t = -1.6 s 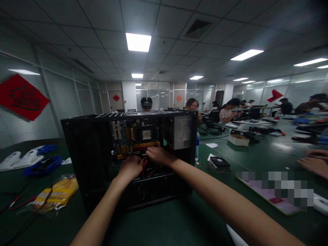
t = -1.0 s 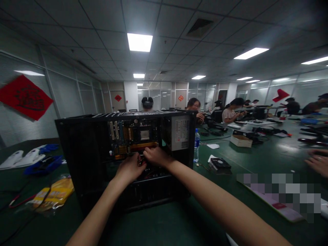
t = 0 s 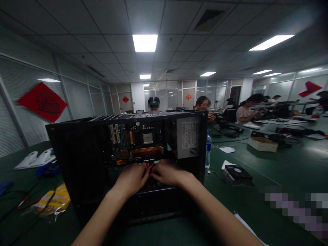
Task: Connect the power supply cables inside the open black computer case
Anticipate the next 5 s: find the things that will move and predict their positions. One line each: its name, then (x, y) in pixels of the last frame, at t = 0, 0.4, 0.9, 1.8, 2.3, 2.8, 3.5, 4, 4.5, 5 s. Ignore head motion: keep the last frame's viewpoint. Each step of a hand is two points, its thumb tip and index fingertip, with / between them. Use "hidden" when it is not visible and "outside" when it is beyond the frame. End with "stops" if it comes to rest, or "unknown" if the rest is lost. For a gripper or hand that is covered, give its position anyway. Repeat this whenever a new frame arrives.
multicolored power cable bundle: (150, 169) (152, 176) (148, 177) (140, 173) (142, 199) (143, 197) (144, 168) (142, 177) (145, 172) (146, 174)
left hand: (147, 171)/(145, 173) (150, 171)/(146, 176) (141, 187)/(142, 167) (135, 166)/(138, 152) (148, 162)/(148, 161) (141, 167)/(145, 163) (131, 161)/(133, 153) (142, 162)/(147, 161) (142, 163)/(141, 174) (144, 168)/(141, 178)
right hand: (153, 175)/(155, 177) (156, 179)/(158, 178) (149, 159)/(149, 163) (149, 154)/(149, 155) (147, 172)/(140, 151) (145, 184)/(137, 154) (156, 153)/(153, 149) (149, 166)/(150, 164) (152, 163)/(155, 163) (153, 166)/(156, 166)

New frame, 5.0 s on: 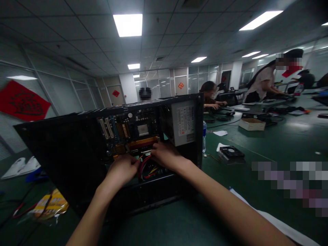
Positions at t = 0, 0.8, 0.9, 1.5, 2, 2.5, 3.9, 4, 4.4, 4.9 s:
multicolored power cable bundle: (145, 167) (145, 167) (146, 167) (146, 167) (144, 166) (144, 165) (146, 162) (146, 162) (149, 166) (151, 168)
left hand: (141, 161)/(140, 170) (140, 160)/(137, 171) (140, 160)/(138, 171) (142, 161)/(143, 167) (141, 159)/(143, 167) (141, 160)/(142, 166) (146, 163)/(144, 167) (145, 163)/(145, 167) (147, 164)/(144, 169) (149, 161)/(146, 168)
right hand: (151, 158)/(154, 157) (152, 159)/(154, 158) (152, 159)/(154, 158) (152, 156)/(151, 156) (147, 157)/(148, 156) (148, 157)/(148, 156) (151, 163)/(149, 161) (150, 163)/(149, 161) (151, 164)/(151, 164) (152, 164)/(155, 165)

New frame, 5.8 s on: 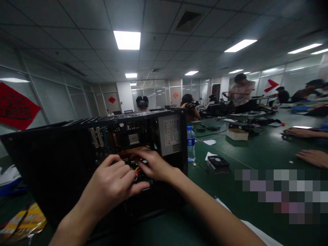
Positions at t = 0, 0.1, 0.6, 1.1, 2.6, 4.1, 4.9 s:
multicolored power cable bundle: (137, 174) (137, 173) (137, 172) (137, 170) (129, 176) (136, 177) (136, 178)
left hand: (145, 180)/(131, 182) (156, 193)/(139, 190) (167, 212)/(159, 195) (122, 162)/(127, 148) (128, 164)/(134, 155) (131, 168)/(131, 177) (132, 170)/(131, 178)
right hand: (137, 163)/(127, 155) (135, 170)/(122, 159) (134, 181)/(125, 178) (145, 152)/(138, 147) (138, 160)/(138, 160) (144, 165)/(143, 167) (143, 167)/(143, 168)

